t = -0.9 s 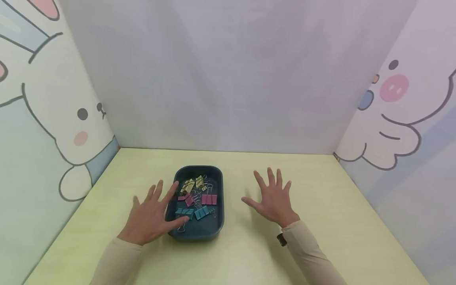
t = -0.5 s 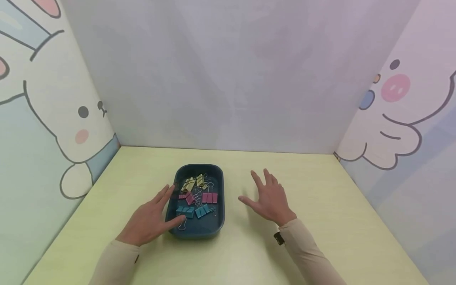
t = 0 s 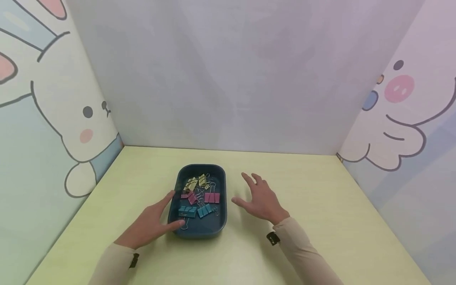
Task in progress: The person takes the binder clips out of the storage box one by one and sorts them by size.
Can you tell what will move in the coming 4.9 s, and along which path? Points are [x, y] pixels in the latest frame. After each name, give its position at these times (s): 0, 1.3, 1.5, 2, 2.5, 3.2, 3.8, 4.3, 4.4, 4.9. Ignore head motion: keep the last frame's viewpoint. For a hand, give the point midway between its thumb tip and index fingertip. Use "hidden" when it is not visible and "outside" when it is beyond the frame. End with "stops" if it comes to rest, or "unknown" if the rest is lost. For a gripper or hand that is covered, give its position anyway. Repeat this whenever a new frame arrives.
large pink binder clip: [212, 198] [212, 198] [212, 197] [211, 200] [210, 197] [219, 184] [240, 183] [243, 188] stops
right hand: [237, 188] [212, 187] [211, 186] [210, 189] [211, 185] [222, 171] [242, 171] [245, 177] [245, 176] [246, 170]

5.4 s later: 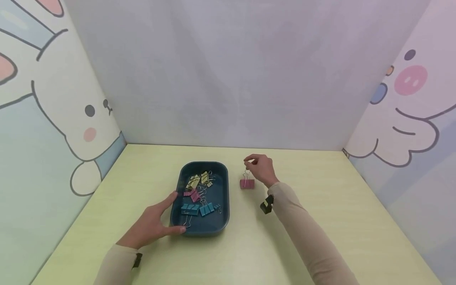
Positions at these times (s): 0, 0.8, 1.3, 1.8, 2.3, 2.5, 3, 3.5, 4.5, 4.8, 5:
medium blue binder clip: [207, 209] [207, 209] [207, 209] [207, 209] [207, 209] [205, 208] [204, 209] [202, 204] [236, 193] [245, 197] [247, 200]
right hand: [245, 163] [206, 190] [200, 199] [199, 194] [200, 196] [199, 200] [200, 201] [200, 194] [238, 183] [247, 188] [250, 192]

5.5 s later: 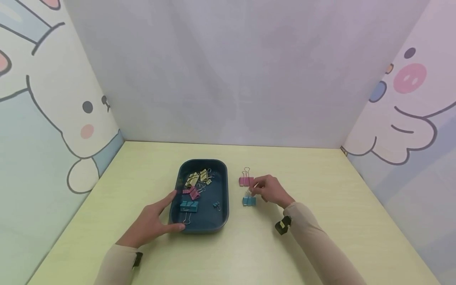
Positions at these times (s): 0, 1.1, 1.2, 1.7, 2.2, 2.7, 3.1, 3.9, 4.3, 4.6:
right hand: [252, 193] [247, 187] [244, 186] [227, 186] [200, 189] [184, 199] [182, 209] [186, 211] [192, 205] [194, 199]

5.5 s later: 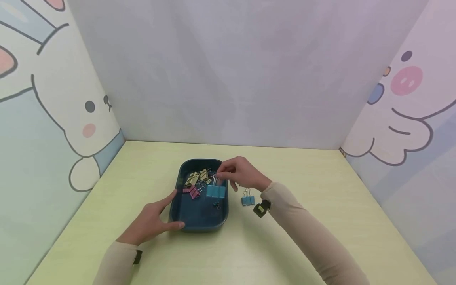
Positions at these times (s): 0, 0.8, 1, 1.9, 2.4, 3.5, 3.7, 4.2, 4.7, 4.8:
large blue binder clip: [216, 192] [252, 181] [262, 180] stops
right hand: [215, 180] [256, 170] [264, 169] [265, 165] [262, 168] [260, 172] [262, 170] [250, 168] [227, 176] [222, 179]

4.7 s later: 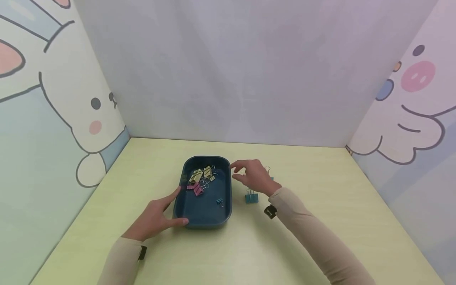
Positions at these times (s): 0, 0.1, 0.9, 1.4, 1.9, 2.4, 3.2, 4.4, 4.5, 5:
small blue binder clip: [219, 200] [219, 200] [219, 200] hidden hidden hidden hidden hidden [252, 205] [251, 211]
right hand: [231, 174] [225, 176] [212, 190] [217, 202] [217, 201] [219, 198] [224, 188] [254, 203] [254, 205] [254, 213]

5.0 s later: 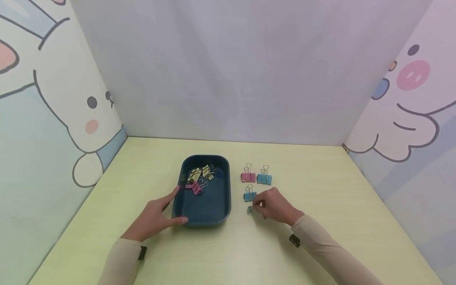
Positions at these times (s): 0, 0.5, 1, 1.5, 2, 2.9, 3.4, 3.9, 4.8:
right hand: [253, 212] [253, 208] [252, 202] [250, 201] [235, 185] [200, 162] [203, 172] [200, 173] [202, 167]

